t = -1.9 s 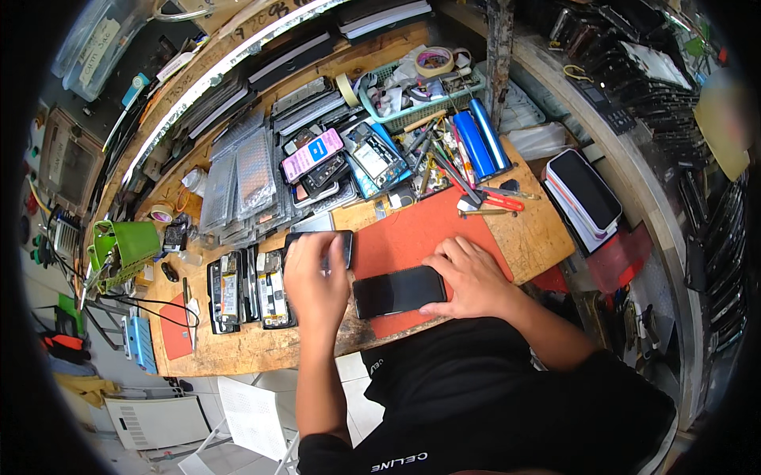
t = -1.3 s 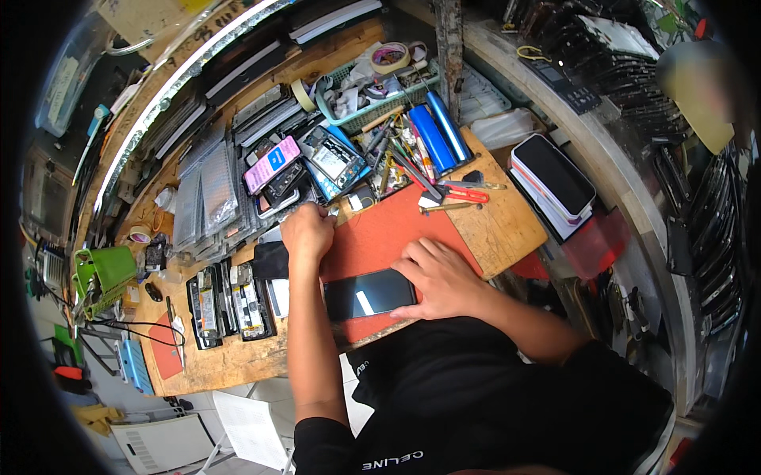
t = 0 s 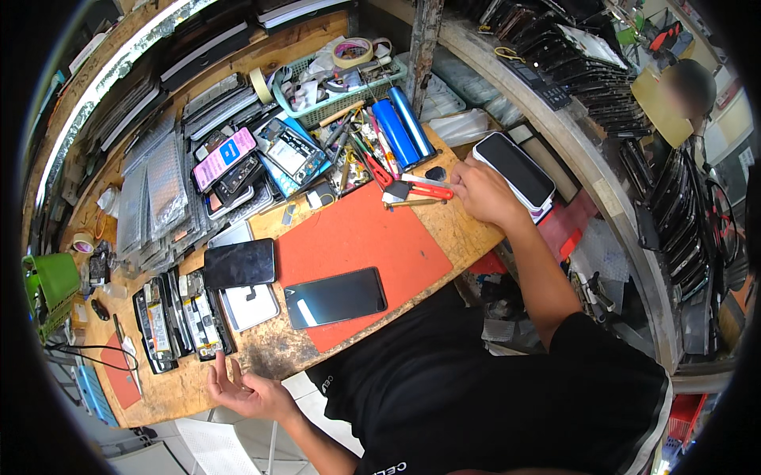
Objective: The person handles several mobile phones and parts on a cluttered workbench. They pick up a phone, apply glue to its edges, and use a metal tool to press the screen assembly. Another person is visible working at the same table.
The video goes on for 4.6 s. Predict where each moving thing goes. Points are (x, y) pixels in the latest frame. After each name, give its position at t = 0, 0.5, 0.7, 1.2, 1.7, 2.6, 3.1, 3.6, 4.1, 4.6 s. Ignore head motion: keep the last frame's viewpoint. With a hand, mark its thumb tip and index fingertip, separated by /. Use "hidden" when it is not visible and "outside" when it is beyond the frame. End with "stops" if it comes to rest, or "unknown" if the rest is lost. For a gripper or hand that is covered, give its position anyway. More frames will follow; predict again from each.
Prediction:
thin metal pry tool: (430, 180) (398, 150) (369, 141) hidden hidden hidden hidden hidden (393, 165) (377, 293)
red-handled cutters: (377, 170) (377, 170) (377, 170) (344, 176) (352, 167) stops
left hand: (236, 376)/(203, 365) (248, 359)/(235, 341) (248, 360)/(235, 343) (250, 358)/(239, 340) (249, 356)/(238, 339) (249, 357)/(238, 339) (249, 357)/(238, 339) (252, 356)/(241, 337) (286, 342)/(281, 335) (346, 318)/(345, 317)
right hand: (453, 186)/(457, 180) (417, 165)/(422, 160) (379, 163)/(383, 155) (354, 148)/(358, 155) (356, 171)/(360, 151) (341, 184)/(350, 158) (351, 169)/(350, 163) (345, 163)/(349, 160) (415, 183)/(420, 182) (390, 288)/(384, 282)

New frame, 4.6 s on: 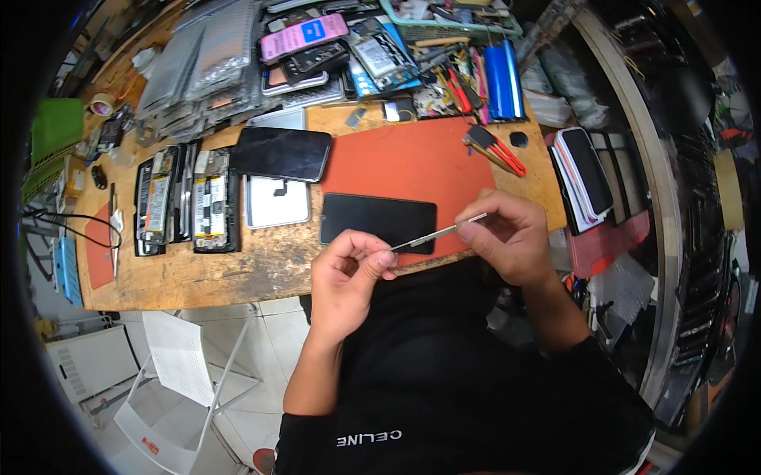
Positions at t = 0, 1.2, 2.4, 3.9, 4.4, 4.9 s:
thin metal pry tool: (438, 233) hidden hidden hidden hidden (485, 207)
pink toothbrush: (479, 75) (479, 75) (467, 0) hidden hidden hidden
left hand: (387, 249)/(385, 248) (284, 254)/(295, 258) (297, 254)/(302, 259) (85, 258)/(91, 240) (379, 267)/(374, 248) (382, 256)/(371, 192)
right hand: (455, 233)/(451, 224) (462, 114)/(473, 103) (474, 33)/(471, 28) (511, 149)/(512, 129) (396, 282)/(398, 268) (463, 206)/(469, 202)

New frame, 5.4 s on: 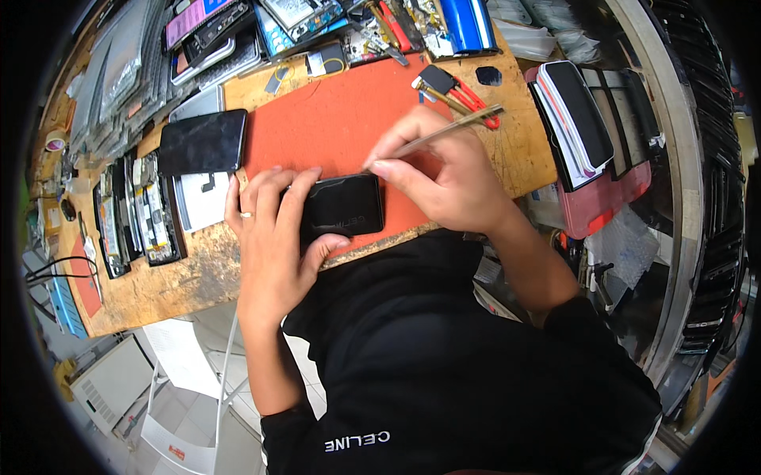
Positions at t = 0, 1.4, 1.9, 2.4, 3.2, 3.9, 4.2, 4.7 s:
black smartphone: (327, 205) (328, 205) (326, 206) (324, 208) (319, 218) (345, 204) (362, 201) (386, 203)
thin metal pry tool: (434, 137) (410, 146) (427, 149) (437, 185) (455, 228) hidden hidden hidden
left hand: (347, 241)/(314, 172) (346, 238)/(319, 170) (339, 223)/(314, 180) (346, 236)/(336, 202) (337, 232)/(332, 218) (371, 224)/(375, 214) (395, 230)/(391, 213) (422, 233)/(409, 215)
right hand: (380, 166)/(387, 156) (354, 170)/(359, 162) (362, 180)/(356, 174) (370, 195)/(360, 190) (375, 219)/(370, 213) (157, 95)/(153, 70) (82, 73)/(86, 66) (99, 56)/(101, 53)

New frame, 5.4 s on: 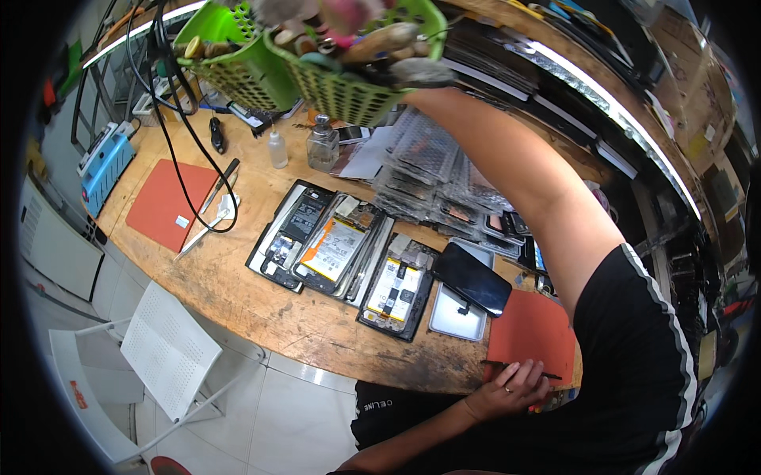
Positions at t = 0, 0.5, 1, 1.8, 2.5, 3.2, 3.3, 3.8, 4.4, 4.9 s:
black smartphone: (521, 368) (514, 364) (515, 362) (525, 362) (523, 367) (524, 365) (524, 365) (525, 361) (512, 354) (511, 354)
clear plastic sheet: hidden hidden (581, 383) (573, 384) (569, 384) (569, 383) (569, 386) (560, 369) (548, 337) (542, 333)
left hand: (536, 390)/(542, 377) (515, 376)/(528, 368) (506, 374)/(523, 365) (510, 377)/(525, 369) (515, 381)/(523, 373) (518, 377)/(526, 371) (518, 378)/(526, 371) (512, 372)/(522, 370) (485, 366)/(484, 321) (488, 368)/(482, 323)
right hand: (370, 82)/(363, 76) (543, 206)/(544, 199) (562, 384)/(568, 376) (545, 386)/(552, 382) (543, 389)/(550, 382) (544, 386)/(549, 376) (543, 387)/(548, 377) (540, 377)/(542, 366) (533, 343)/(533, 341) (527, 341)/(524, 340)

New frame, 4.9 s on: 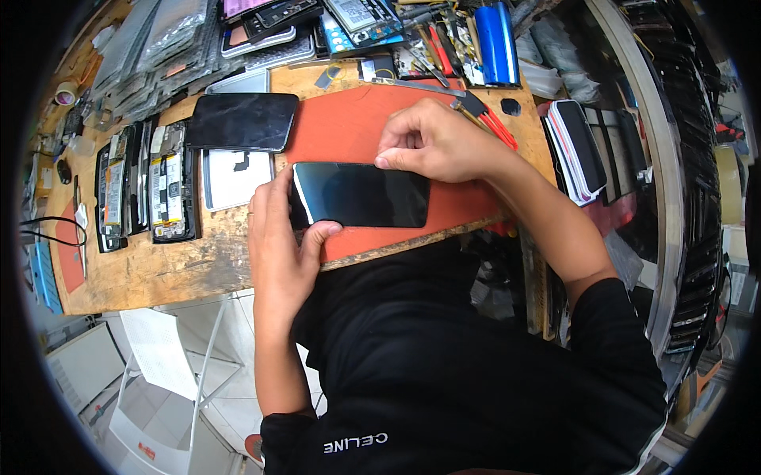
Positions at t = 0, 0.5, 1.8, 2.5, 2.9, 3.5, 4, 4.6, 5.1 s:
clear plastic sheet: (378, 150) hidden hidden (392, 148) (392, 148) (389, 157) (388, 164) (382, 155) (336, 143)
clear needle-tip squeeze bottle: (105, 121) (105, 121) (398, 231) (459, 197) (394, 66) (307, 69) stops
left hand: (338, 226)/(290, 168) (299, 218)/(249, 184) (292, 284)/(300, 232) (207, 241)/(198, 230) (225, 229)/(218, 221) (285, 224)/(266, 194) (342, 237)/(295, 157) (338, 230)/(298, 177) (343, 229)/(301, 175)
right hand: (383, 166)/(387, 164) (430, 141)/(427, 120) (407, 255)/(424, 204) (452, 204)/(471, 175) (398, 89)/(411, 40) (355, 82)/(369, 63) (393, 183)/(394, 176) (385, 182)/(393, 181) (342, 174)/(351, 171)

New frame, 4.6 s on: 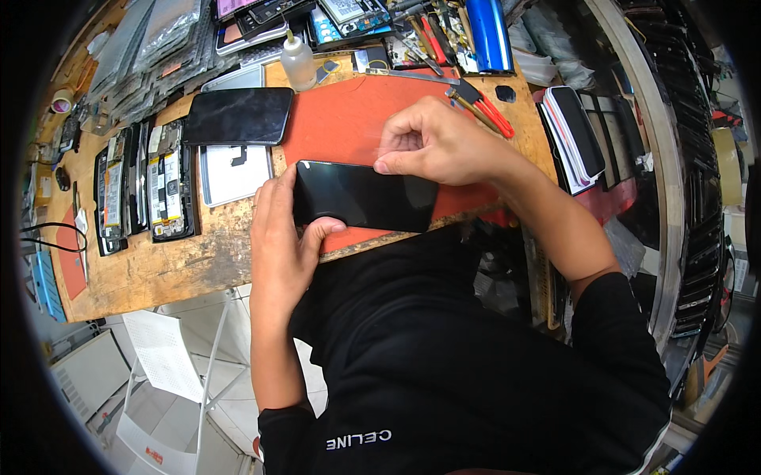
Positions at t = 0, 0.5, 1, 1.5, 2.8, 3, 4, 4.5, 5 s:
clear plastic sheet: (376, 142) (329, 133) (304, 138) (308, 135) (303, 133) (320, 130) (320, 130) hidden hidden
clear needle-tip squeeze bottle: (297, 63) (297, 63) (297, 63) (297, 63) (297, 63) (297, 63) (394, 204) (383, 131) (288, 56)
right hand: (380, 170)/(388, 169) (337, 164)/(346, 161) (302, 162)/(317, 154) (315, 154)/(319, 148) (306, 133)/(315, 127) (319, 73)/(334, 33) (373, 199)/(368, 196) (366, 124)/(363, 116) (300, 53)/(311, 33)

